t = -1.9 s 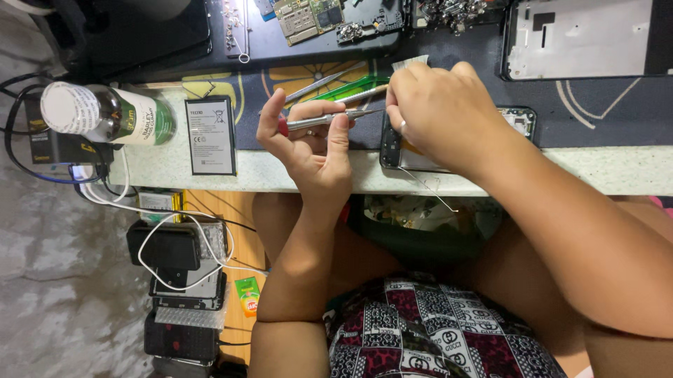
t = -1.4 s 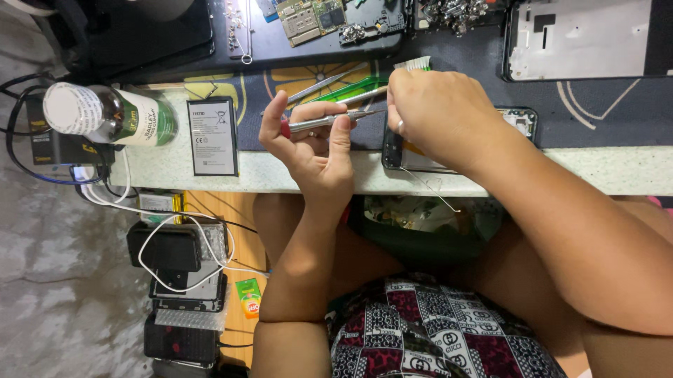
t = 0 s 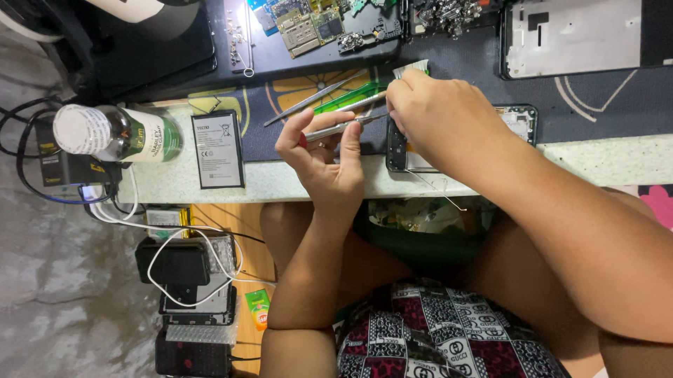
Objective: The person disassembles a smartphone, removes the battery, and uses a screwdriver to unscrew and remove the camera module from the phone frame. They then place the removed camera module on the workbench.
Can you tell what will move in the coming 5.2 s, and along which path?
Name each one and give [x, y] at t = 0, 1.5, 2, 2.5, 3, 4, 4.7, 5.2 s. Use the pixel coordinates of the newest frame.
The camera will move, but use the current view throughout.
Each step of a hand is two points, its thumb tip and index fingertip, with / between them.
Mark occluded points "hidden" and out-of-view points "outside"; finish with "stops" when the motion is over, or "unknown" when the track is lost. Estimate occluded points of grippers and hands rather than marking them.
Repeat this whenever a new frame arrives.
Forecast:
silver screwdriver with red cap: [336, 129] [335, 128] [331, 133] [351, 122] [356, 134] [324, 123] [355, 129] [375, 138]
left hand: [354, 129]/[308, 113] [352, 129]/[303, 115] [351, 131]/[276, 123] [366, 120]/[322, 102] [372, 131]/[332, 109] [347, 118]/[284, 109] [381, 126]/[333, 122] [391, 135]/[355, 143]
right hand: [395, 111]/[407, 106] [401, 115]/[406, 100] [441, 86]/[442, 79] [422, 129]/[414, 106] [394, 118]/[404, 115] [367, 25]/[391, 32] [417, 126]/[413, 105] [414, 125]/[409, 109]

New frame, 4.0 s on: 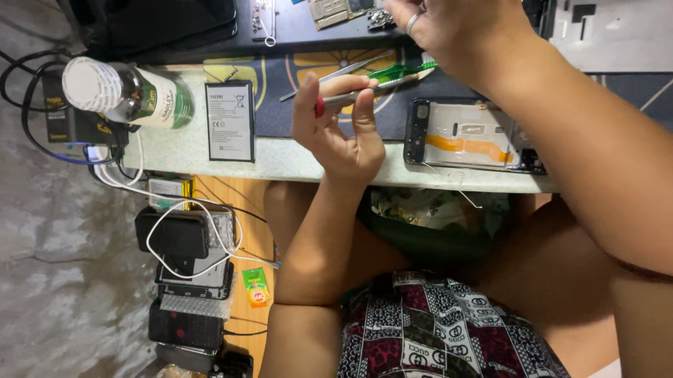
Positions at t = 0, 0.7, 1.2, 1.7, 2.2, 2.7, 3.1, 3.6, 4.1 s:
silver screwdriver with red cap: [345, 98] [376, 106] [396, 117] [405, 120] [409, 136] [417, 135] [416, 136] [396, 143] [424, 144]
left hand: [368, 95]/[306, 77] [401, 107]/[355, 95] [411, 116]/[377, 118] [421, 122]/[397, 130] [424, 145]/[405, 148] [421, 159]/[424, 146] [417, 160]/[422, 147] [411, 133]/[402, 130] [430, 156]/[431, 143]
right hand: [396, 1]/[419, 11] [437, 110]/[435, 89] [433, 110]/[429, 94] [434, 108]/[428, 92] [434, 102]/[430, 95] [431, 101]/[431, 99] [430, 104]/[430, 91] stops

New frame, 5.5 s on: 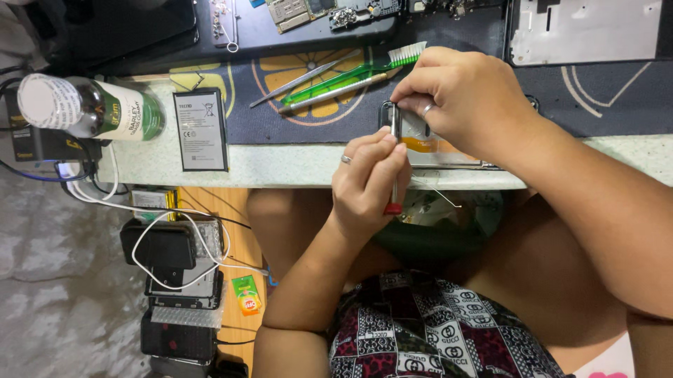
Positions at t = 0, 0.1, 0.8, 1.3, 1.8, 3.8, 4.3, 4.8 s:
silver screwdriver with red cap: [394, 152] [392, 155] [373, 153] [399, 151] [400, 150] [377, 156] [310, 124] [361, 102]
left hand: [403, 151]/[399, 146] [403, 149]/[398, 146] [389, 143]/[376, 142] [409, 157]/[407, 147] [406, 155]/[405, 146] [393, 150]/[384, 146] [339, 128]/[278, 109] [379, 111]/[337, 72]
right hand: [402, 104]/[401, 99] [403, 104]/[402, 99] [405, 111]/[403, 98] [404, 107]/[405, 98] [414, 102]/[405, 103] [390, 25]/[396, 21] [398, 161]/[397, 94] [400, 162]/[399, 102]

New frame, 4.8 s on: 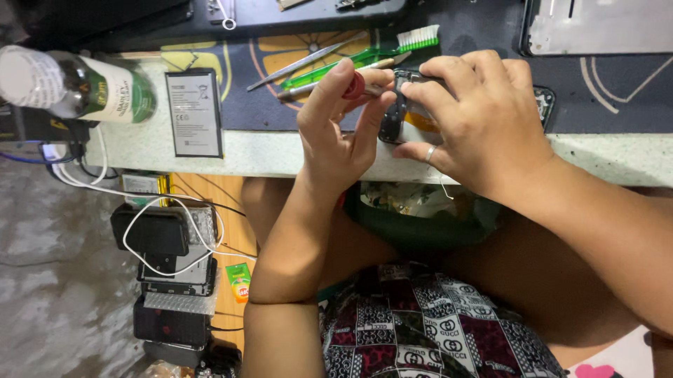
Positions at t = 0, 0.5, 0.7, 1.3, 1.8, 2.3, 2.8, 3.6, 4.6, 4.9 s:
silver screwdriver with red cap: [370, 89] [393, 90] [394, 78] [404, 85] [403, 85] [397, 81] [401, 82] [411, 90] [404, 87] [402, 83]
opened smartphone frame with orange flex cable: [468, 113] [472, 113] [474, 111] [483, 114] [483, 111] [478, 112] [478, 113] [489, 115] [486, 121] [489, 122]
left hand: [389, 99]/[344, 55] [390, 94]/[382, 65] [395, 82]/[390, 57] [405, 90]/[399, 65] [414, 89]/[401, 69] [408, 88]/[392, 68] [407, 89]/[392, 67] [419, 97]/[409, 78] [405, 95]/[404, 78] [407, 94]/[397, 70]
right hand: [408, 155]/[410, 90] [409, 152]/[413, 88] [407, 151]/[411, 86] [413, 156]/[420, 87] [412, 154]/[416, 83] [412, 155]/[414, 83] [409, 155]/[413, 89] [412, 156]/[420, 80] [432, 94]/[428, 82] [429, 90]/[421, 78]

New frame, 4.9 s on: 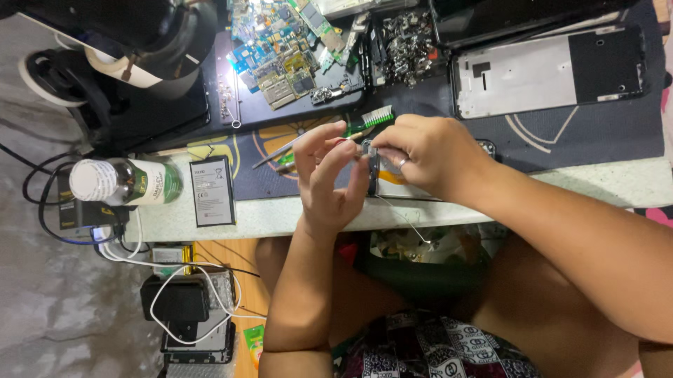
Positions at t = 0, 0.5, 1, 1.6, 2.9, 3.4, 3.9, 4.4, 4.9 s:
silver screwdriver with red cap: [354, 150] [351, 150] [332, 151] [337, 147] [366, 193] [367, 191] [355, 188] [336, 178] [342, 173]
left hand: [364, 156]/[344, 144] [358, 154]/[333, 138] [351, 154]/[308, 139] [354, 153]/[314, 134] [373, 211]/[365, 217] [373, 194]/[373, 208] [365, 197]/[358, 199] [352, 174]/[307, 160] [356, 168]/[328, 152]
right hand: [386, 151]/[378, 143] [388, 156]/[376, 149] [378, 162]/[373, 151] [380, 163]/[371, 150] [378, 162]/[368, 154] [379, 164]/[366, 155] [376, 165]/[372, 147] [388, 165]/[376, 151] [387, 165]/[378, 150]

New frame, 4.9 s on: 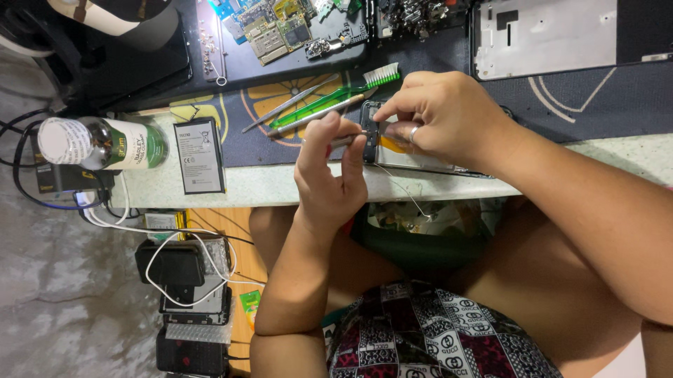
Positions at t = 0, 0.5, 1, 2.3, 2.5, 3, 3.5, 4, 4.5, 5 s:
silver screwdriver with red cap: [342, 142] [369, 128] [364, 122] [365, 119] [364, 119] [339, 123] [330, 140] [352, 125] [358, 121] [363, 117]
left hand: [357, 136]/[325, 117] [365, 132]/[370, 99] [372, 126]/[355, 94] [371, 126]/[364, 93] [378, 118]/[366, 84] [359, 125]/[334, 96] [353, 135]/[312, 125] [368, 122]/[344, 98] [385, 108]/[387, 66] [384, 115]/[362, 84]
right hand: [392, 133]/[382, 116] [392, 129]/[385, 116] [388, 135]/[377, 127] [390, 129]/[380, 121] [386, 132]/[382, 125] [384, 132]/[376, 118] [382, 132]/[375, 114] [379, 126]/[376, 112] stops

